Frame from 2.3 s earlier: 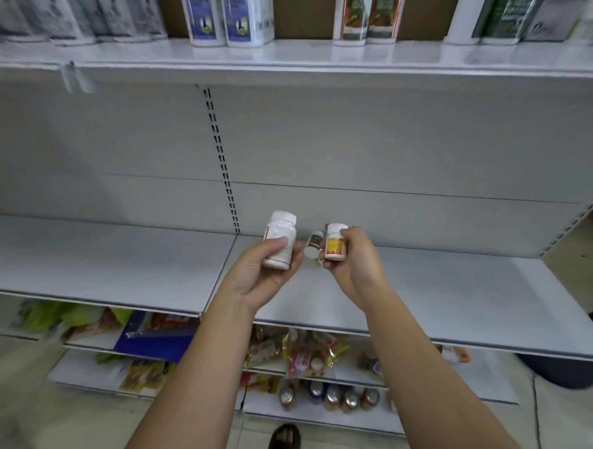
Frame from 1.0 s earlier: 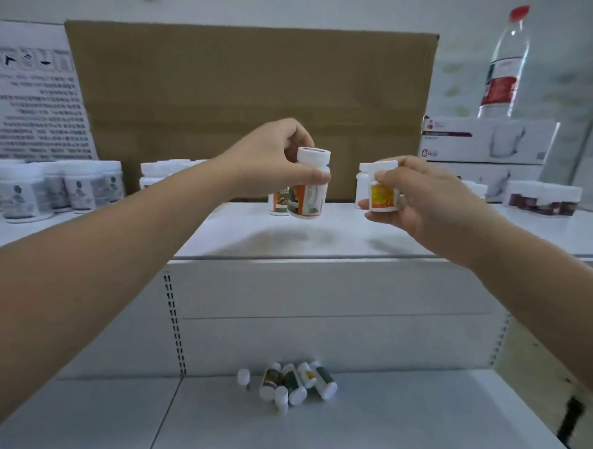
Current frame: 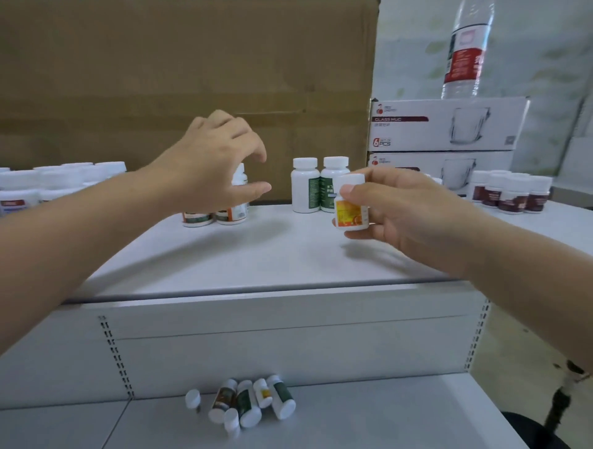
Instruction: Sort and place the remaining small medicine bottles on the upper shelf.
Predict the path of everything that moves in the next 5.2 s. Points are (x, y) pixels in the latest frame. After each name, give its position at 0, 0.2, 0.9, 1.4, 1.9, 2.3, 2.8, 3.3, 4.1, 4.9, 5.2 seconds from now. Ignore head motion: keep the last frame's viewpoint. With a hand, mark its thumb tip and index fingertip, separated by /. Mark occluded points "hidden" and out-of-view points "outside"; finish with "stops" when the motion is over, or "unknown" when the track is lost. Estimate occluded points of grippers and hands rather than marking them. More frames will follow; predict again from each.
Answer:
small bottle with yellow label: (350, 202) (389, 193) (399, 190) stops
small bottle with yellow label: (194, 401) (194, 401) (194, 401) (194, 401) (194, 401) (194, 401) (194, 401) (192, 404) (136, 438) outside (191, 275)
small bottle with yellow label: (232, 422) (232, 422) (232, 422) (232, 422) (232, 422) (232, 422) (232, 422) (232, 420) (192, 438) (135, 434) (314, 284)
left hand: (271, 184)/(259, 160) (322, 216)/(317, 200) (378, 234)/(364, 223) (381, 233)/(362, 222) (223, 252)/(229, 244) outside outside/(78, 448) (192, 419)/(187, 395) (132, 432)/(140, 420) outside (206, 263)/(212, 234)
right hand: (340, 190)/(333, 192) (381, 184)/(378, 184) (390, 182)/(393, 169) (400, 183)/(399, 163) (352, 241)/(344, 229) (211, 432)/(220, 378) outside/(213, 447) (222, 427)/(232, 416) (189, 422)/(173, 416) (124, 414)/(67, 387) (302, 272)/(279, 235)

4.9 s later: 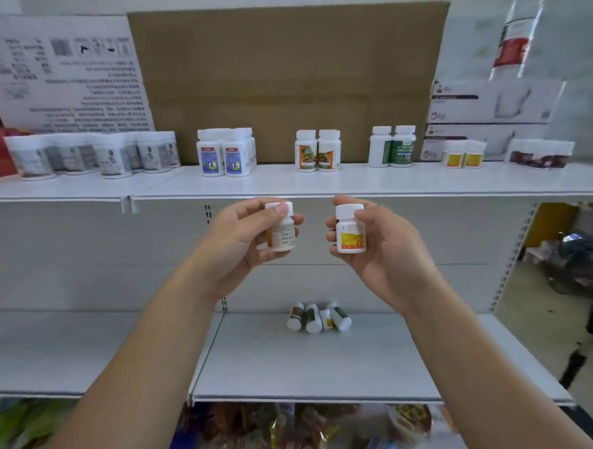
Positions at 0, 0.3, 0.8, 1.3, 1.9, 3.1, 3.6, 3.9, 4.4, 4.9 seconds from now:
small bottle with yellow label: (281, 227) (376, 162) (451, 146) (446, 153) (444, 159) (466, 155) stops
small bottle with yellow label: (350, 229) (427, 173) (501, 144) (487, 156) (488, 152) stops
left hand: (286, 208)/(293, 207) (399, 148)/(388, 144) (476, 136)/(463, 133) (464, 146)/(451, 143) (455, 149)/(453, 148) (433, 167)/(429, 167) (290, 201)/(292, 198) (225, 285)/(228, 275) (270, 315)/(268, 307) (304, 302)/(301, 317)
right hand: (352, 215)/(331, 202) (427, 163)/(414, 148) (498, 142)/(498, 131) (486, 160)/(487, 143) (483, 170)/(469, 163) (497, 174)/(478, 169) (436, 191)/(424, 188) (382, 280)/(375, 269) (332, 329)/(332, 322) (305, 310)/(318, 310)

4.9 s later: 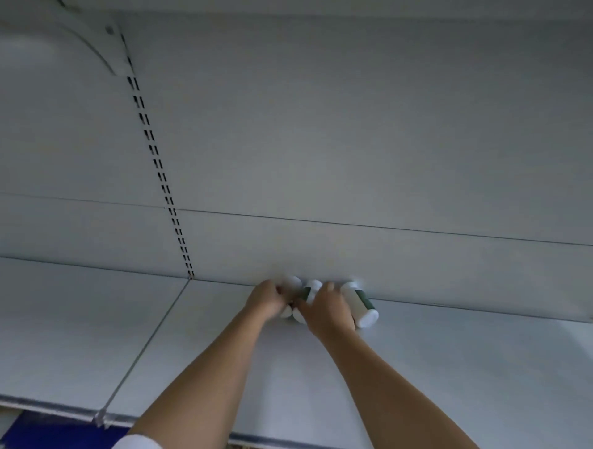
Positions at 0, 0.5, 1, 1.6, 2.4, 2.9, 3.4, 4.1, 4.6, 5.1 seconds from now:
white bottle with orange label: (289, 294) (263, 322) hidden outside outside outside outside outside stops
white bottle with green label: (308, 299) (305, 329) hidden outside outside outside stops
left hand: (298, 284)/(291, 305) (266, 326)/(276, 318) unknown
right hand: (299, 295)/(319, 296) (295, 335)/(290, 323) unknown

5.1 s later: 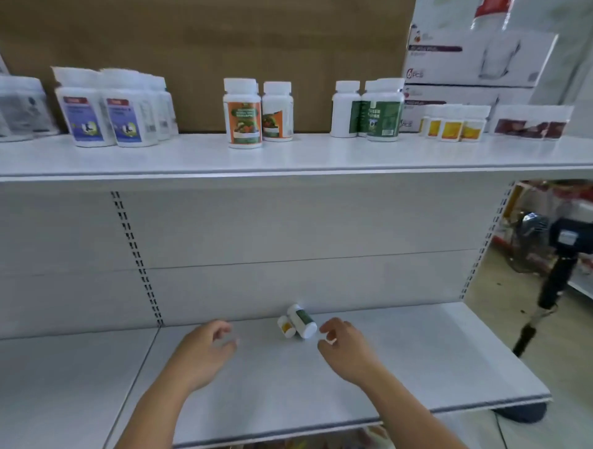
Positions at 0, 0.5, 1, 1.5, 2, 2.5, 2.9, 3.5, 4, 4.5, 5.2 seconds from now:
small bottle with yellow label: (286, 326) (291, 330) (300, 364) (267, 335) (149, 236) (216, 93) (302, 91) (314, 132) (321, 123) (459, 107) (458, 129)
white bottle with green label: (302, 320) (302, 319) (316, 345) (334, 345) (300, 262) (359, 71) (364, 84) (355, 113) stops
left hand: (238, 343)/(234, 332) (288, 320)/(289, 330) (299, 357)/(288, 345) (269, 333)/(270, 318) (137, 206)/(185, 205) (221, 56)/(238, 68) (319, 74)/(310, 72) (320, 124)/(325, 109) (326, 117)/(330, 108) (483, 95)/(478, 88) (468, 125)/(443, 117)
right hand: (319, 339)/(319, 330) (300, 319)/(311, 332) (311, 346)/(313, 353) (325, 337)/(318, 335) (286, 247)/(274, 235) (343, 59)/(345, 55) (351, 94)/(362, 50) (345, 115)/(345, 78) (387, 135)/(374, 130) (518, 144)/(492, 141) (516, 143)/(490, 141)

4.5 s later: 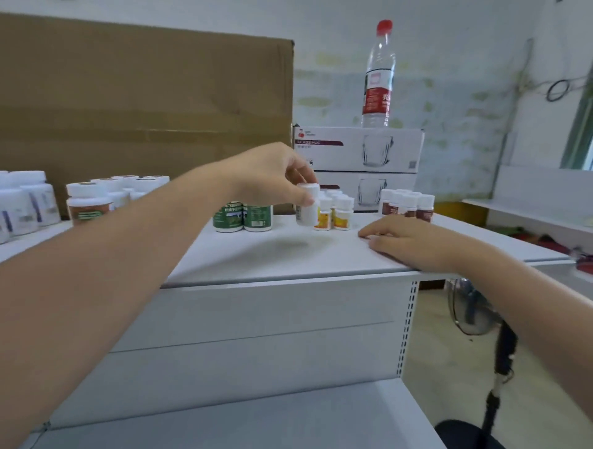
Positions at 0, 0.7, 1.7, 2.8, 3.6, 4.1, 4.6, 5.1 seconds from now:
small bottle with yellow label: (308, 205) (328, 217) hidden (326, 209) stops
left hand: (317, 197)/(319, 189) (327, 217)/(312, 207) (424, 220)/(427, 210) (425, 217)/(430, 201) (419, 221)/(409, 201) (420, 222)/(408, 203) (418, 222)/(400, 203) (415, 221)/(397, 198)
right hand: (368, 237)/(354, 231) (368, 236)/(353, 231) (437, 204)/(426, 195) (424, 192)/(394, 193) (426, 191)/(397, 194) (426, 192)/(396, 190) (425, 192)/(395, 191) (425, 194)/(397, 196)

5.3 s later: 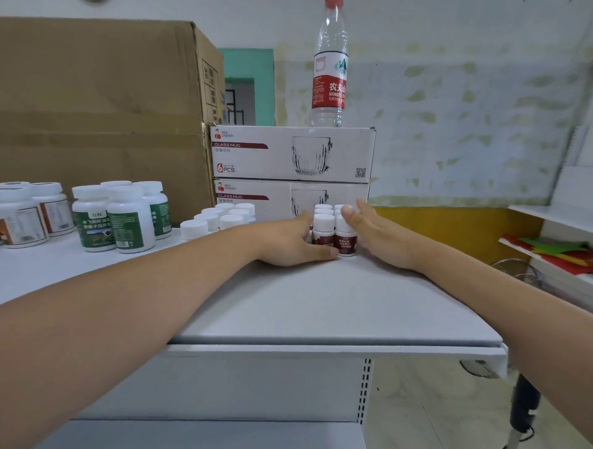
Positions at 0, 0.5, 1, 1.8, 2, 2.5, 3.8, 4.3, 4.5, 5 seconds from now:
small bottle with yellow label: (232, 222) (232, 222) (232, 222) (226, 239) stops
small bottle with yellow label: (194, 231) (194, 231) (205, 242) (204, 241) (205, 241) (205, 241) (204, 241) (198, 241) stops
left hand: (338, 250)/(318, 212) (253, 215)/(239, 162) (214, 260)/(220, 209) (221, 265)/(240, 219) (222, 263)/(243, 219) (222, 264)/(243, 215) (218, 265)/(241, 220) (221, 265)/(236, 215) (198, 265)/(193, 223) (54, 250)/(39, 237)
right hand: (344, 206)/(348, 207) (287, 141)/(298, 141) (216, 200)/(246, 194) (204, 203)/(240, 212) (202, 204)/(236, 212) (212, 206)/(220, 209) (220, 203)/(228, 210) (221, 193)/(238, 200) (223, 175)/(245, 178) (110, 139)/(166, 141)

